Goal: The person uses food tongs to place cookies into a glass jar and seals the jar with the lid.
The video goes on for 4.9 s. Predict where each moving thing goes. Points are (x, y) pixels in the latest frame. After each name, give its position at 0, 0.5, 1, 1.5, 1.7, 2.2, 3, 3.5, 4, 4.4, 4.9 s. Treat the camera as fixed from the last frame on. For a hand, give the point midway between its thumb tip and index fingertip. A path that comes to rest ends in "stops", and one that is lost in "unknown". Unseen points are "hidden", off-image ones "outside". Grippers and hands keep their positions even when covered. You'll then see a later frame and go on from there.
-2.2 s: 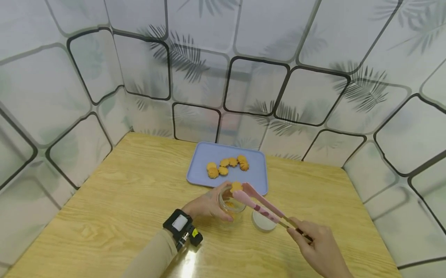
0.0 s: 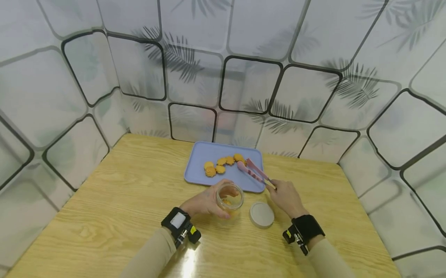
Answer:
pink food tongs: (258, 175) (257, 174) (259, 178) (264, 190) (266, 196) (261, 213) (260, 215) (260, 214) (256, 189) (241, 183) (236, 178)
orange cookie: (244, 164) (243, 164) (243, 164) (240, 168) (240, 173) (229, 186) (227, 188) hidden hidden hidden hidden
right hand: (266, 186) (268, 189) (270, 189) (277, 203) (281, 211) (277, 225) (276, 228) (276, 226) (268, 200) (251, 193) (247, 190)

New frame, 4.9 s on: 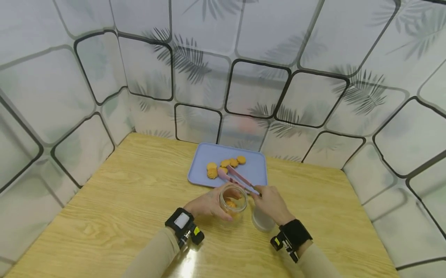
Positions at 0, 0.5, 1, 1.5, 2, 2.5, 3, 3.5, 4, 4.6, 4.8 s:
pink food tongs: (240, 181) (246, 184) (257, 194) (260, 206) (263, 215) (261, 215) (264, 200) (234, 181) (231, 180) (235, 180) (246, 182)
orange cookie: (224, 171) (229, 172) (230, 173) (228, 182) (231, 193) (232, 194) hidden hidden hidden hidden hidden
orange cookie: (212, 174) (212, 174) (212, 174) (212, 174) (212, 174) (212, 174) (212, 174) (212, 174) (213, 172) (217, 171) (226, 166)
right hand: (251, 193) (259, 194) (271, 206) (275, 219) (279, 228) (278, 228) (279, 213) (249, 191) (246, 188) (249, 193) (258, 195)

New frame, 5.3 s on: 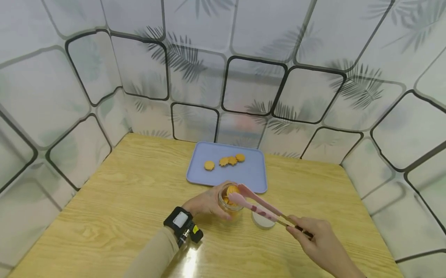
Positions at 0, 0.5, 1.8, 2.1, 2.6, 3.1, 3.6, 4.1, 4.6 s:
pink food tongs: (266, 210) (266, 212) (267, 191) (249, 185) (234, 179) (229, 174) (231, 176) (228, 173) (220, 170)
right hand: (285, 222) (286, 224) (280, 207) (262, 196) (246, 191) (241, 185) (242, 188) (239, 186) (232, 182)

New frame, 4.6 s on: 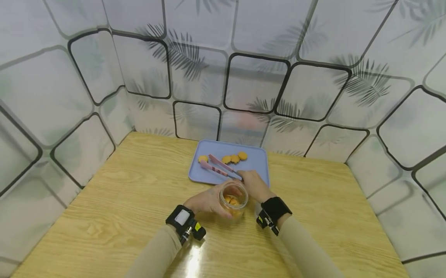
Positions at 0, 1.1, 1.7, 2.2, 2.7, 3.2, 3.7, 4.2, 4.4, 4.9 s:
pink food tongs: (222, 168) (247, 172) (241, 179) (234, 175) (241, 175) (261, 184) (266, 205) stops
round orange cookie: (203, 159) (223, 162) (219, 171) (217, 168) (221, 165) (235, 166) (234, 187) (232, 191) (233, 192) hidden
right hand: (234, 180) (258, 185) (253, 190) (248, 186) (254, 186) (277, 197) (284, 219) stops

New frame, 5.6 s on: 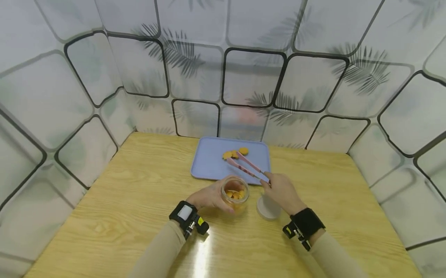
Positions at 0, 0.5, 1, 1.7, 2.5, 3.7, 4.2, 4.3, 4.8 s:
pink food tongs: (249, 168) (241, 163) (238, 163) (254, 168) (262, 201) (261, 202) (266, 179) (264, 175) (250, 167)
flower-shaped orange cookie: (227, 155) (227, 155) (224, 155) (235, 154) (232, 185) (230, 186) hidden hidden hidden
right hand: (261, 177) (252, 171) (250, 172) (267, 182) (282, 217) (279, 215) (280, 194) (277, 188) (262, 179)

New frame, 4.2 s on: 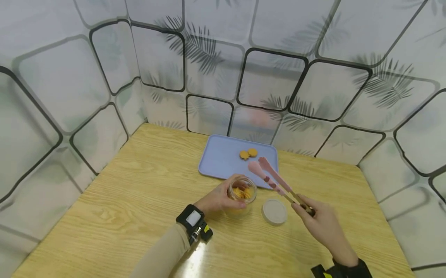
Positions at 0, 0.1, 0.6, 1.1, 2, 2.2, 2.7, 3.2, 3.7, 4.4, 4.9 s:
pink food tongs: (277, 183) (275, 178) (261, 169) (260, 167) (267, 176) (274, 182) (277, 208) (275, 207) (275, 207) (279, 175) (270, 165)
flower-shaped orange cookie: (244, 155) (244, 155) (244, 155) (245, 155) (248, 161) (250, 161) (244, 184) (241, 185) hidden hidden hidden
right hand: (291, 200) (287, 193) (271, 183) (269, 181) (281, 191) (290, 200) (295, 224) (293, 223) (293, 223) (288, 190) (279, 181)

